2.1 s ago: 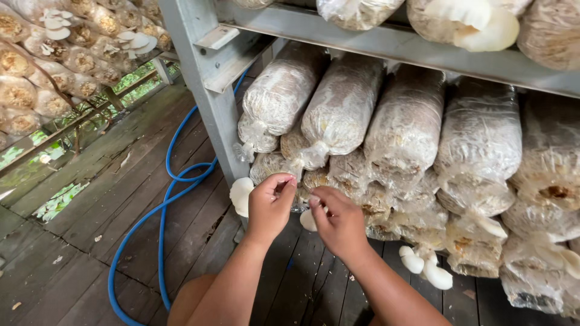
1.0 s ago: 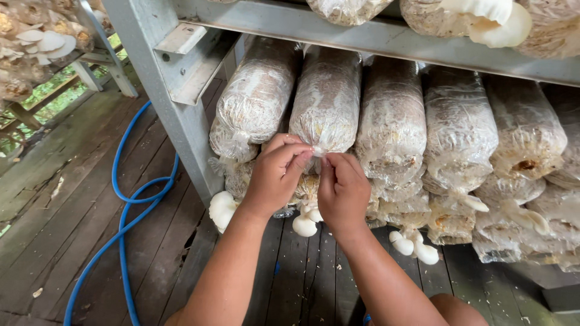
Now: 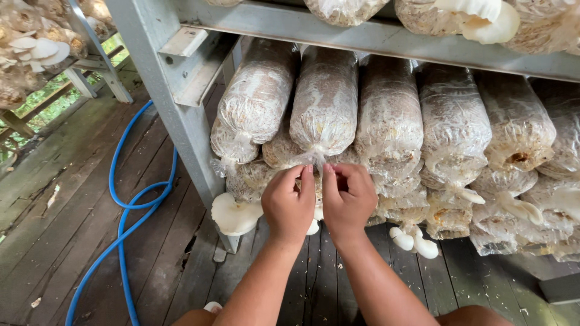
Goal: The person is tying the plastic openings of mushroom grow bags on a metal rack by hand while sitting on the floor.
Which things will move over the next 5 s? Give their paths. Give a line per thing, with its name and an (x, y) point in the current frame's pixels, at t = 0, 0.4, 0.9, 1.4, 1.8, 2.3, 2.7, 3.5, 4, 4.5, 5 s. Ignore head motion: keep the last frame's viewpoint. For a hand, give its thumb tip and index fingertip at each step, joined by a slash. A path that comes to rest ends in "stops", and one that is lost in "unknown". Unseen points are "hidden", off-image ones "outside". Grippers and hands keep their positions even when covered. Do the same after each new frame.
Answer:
left hand: (308, 165)/(307, 167) (310, 162)/(309, 159) (306, 163)/(306, 167) (313, 157)/(310, 153) (307, 163)/(305, 154) (313, 157)/(311, 160) (308, 165)/(308, 163) (301, 157)/(303, 157) (311, 149)/(312, 150) (311, 140)/(306, 144) (309, 151)/(310, 151)
right hand: (330, 164)/(331, 165) (321, 162)/(314, 159) (321, 165)/(318, 170) (320, 158)/(315, 158) (324, 166)/(318, 167) (320, 166)/(316, 166) (323, 171)/(316, 177) (329, 167)/(334, 168) (330, 154)/(326, 154) (328, 153)/(325, 151) (324, 151)/(323, 149)

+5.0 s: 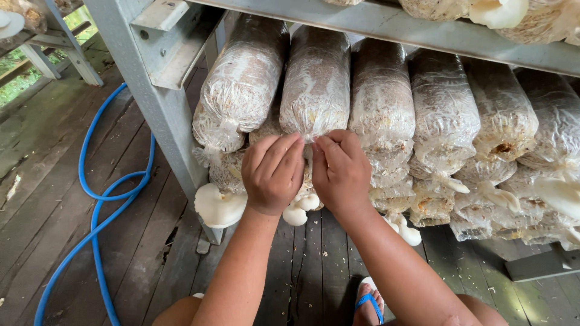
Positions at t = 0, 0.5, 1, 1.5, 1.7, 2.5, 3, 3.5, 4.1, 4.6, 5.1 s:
plastic mushroom grow bag: (315, 87) (315, 86) (312, 85) (308, 85) (308, 85) (314, 84) (332, 86) (337, 85) (312, 86) (305, 84) (302, 83)
left hand: (302, 141)/(304, 141) (300, 134)/(302, 137) (299, 134)/(297, 136) (298, 130)/(295, 130) (300, 133)/(301, 129) (312, 136)/(307, 139) (321, 133)/(314, 139) (318, 127)/(311, 132) (285, 136)/(285, 133) (292, 134)/(293, 133) (286, 132)/(294, 141)
right hand: (318, 141)/(317, 139) (314, 144)/(312, 139) (318, 137)/(318, 136) (322, 131)/(322, 133) (322, 132)/(319, 137) (326, 135)/(324, 136) (337, 138)/(333, 138) (331, 137)/(333, 139) (321, 135)/(318, 132) (306, 129)/(308, 135) (298, 132)/(301, 138)

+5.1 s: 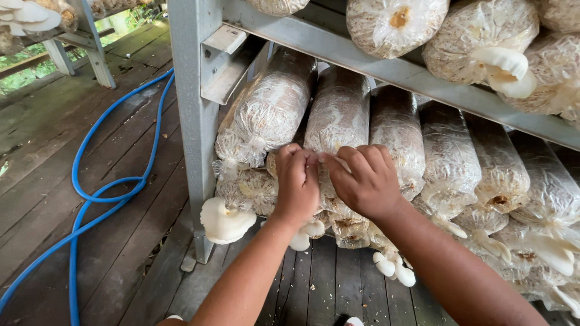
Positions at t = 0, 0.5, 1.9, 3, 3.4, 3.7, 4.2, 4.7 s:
plastic mushroom grow bag: (338, 116) (338, 118) (338, 113) (343, 128) (345, 125) (345, 124) (345, 120) (342, 124)
left hand: (312, 158)/(318, 166) (313, 161)/(315, 163) (305, 164)/(316, 161) (327, 176)/(330, 177) (341, 175)/(342, 173) (336, 178)/(345, 180) (325, 159)/(336, 158) (332, 165)/(333, 171)
right hand: (331, 158)/(333, 164) (334, 152)/(336, 161) (313, 151)/(325, 157) (345, 186)/(337, 180) (356, 180)/(362, 177) (346, 173)/(349, 170) (338, 168)/(346, 166) (366, 184)/(357, 180)

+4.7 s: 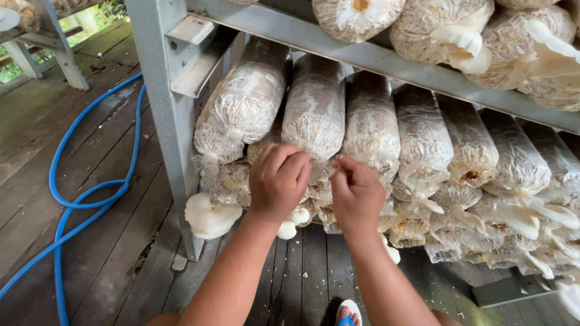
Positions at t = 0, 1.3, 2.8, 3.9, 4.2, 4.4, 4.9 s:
left hand: (307, 151)/(308, 157) (319, 176)/(323, 189) (304, 173)/(297, 177) (316, 174)/(314, 166) (313, 175)/(312, 182) (311, 180)/(309, 189) (301, 170)/(299, 168)
right hand: (343, 167)/(334, 165) (328, 168)/(322, 171) (324, 170)/(319, 169) (325, 174)/(320, 179) (321, 175)/(314, 185) (317, 170)/(313, 183) (324, 176)/(317, 183)

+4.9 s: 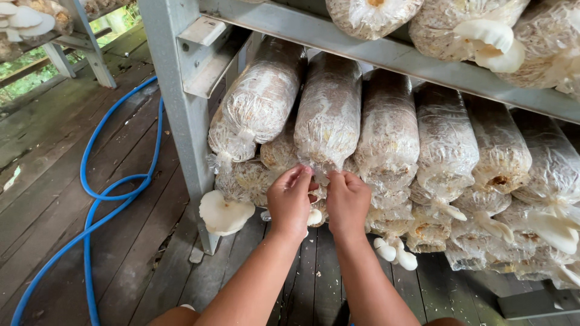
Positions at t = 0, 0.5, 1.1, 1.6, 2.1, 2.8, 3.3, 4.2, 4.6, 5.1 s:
left hand: (311, 170)/(309, 168) (310, 168)/(317, 167) (305, 167)/(308, 165) (297, 159)/(299, 153) (302, 163)/(304, 157) (300, 163)/(302, 159) (301, 166)/(300, 164) (298, 164)/(297, 166) (296, 165)/(295, 176) (313, 174)/(316, 170)
right hand: (335, 177)/(327, 184) (321, 174)/(326, 166) (315, 171)/(314, 165) (312, 172)/(313, 165) (313, 174)/(310, 167) (308, 177)/(307, 164) (314, 183)/(308, 179) (307, 144)/(314, 144) (322, 153)/(322, 149) (338, 179)/(327, 170)

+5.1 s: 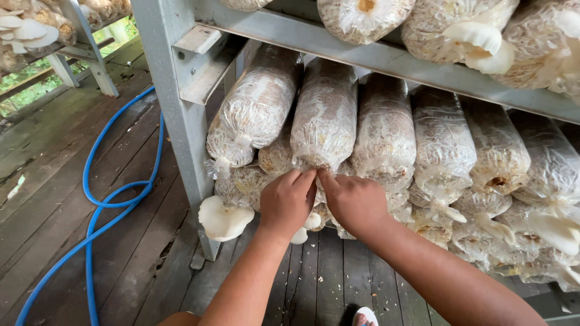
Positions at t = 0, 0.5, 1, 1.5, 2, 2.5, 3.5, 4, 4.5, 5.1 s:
plastic mushroom grow bag: (324, 117) (328, 119) (325, 118) (323, 114) (317, 112) (314, 111) (348, 122) stops
left hand: (311, 179)/(313, 174) (327, 185)/(327, 184) (324, 188)/(324, 184) (292, 151)/(295, 147) (288, 148)/(292, 143) (291, 148)/(293, 145) (303, 166)/(294, 193) (290, 204)/(282, 227) (279, 236)/(274, 259) (257, 213)/(259, 210)
right hand: (335, 183)/(324, 174) (331, 178)/(347, 173) (334, 169)/(348, 159) (340, 165)/(338, 157) (339, 157)/(337, 157) (333, 156)/(330, 153) (312, 211)/(318, 196) unknown

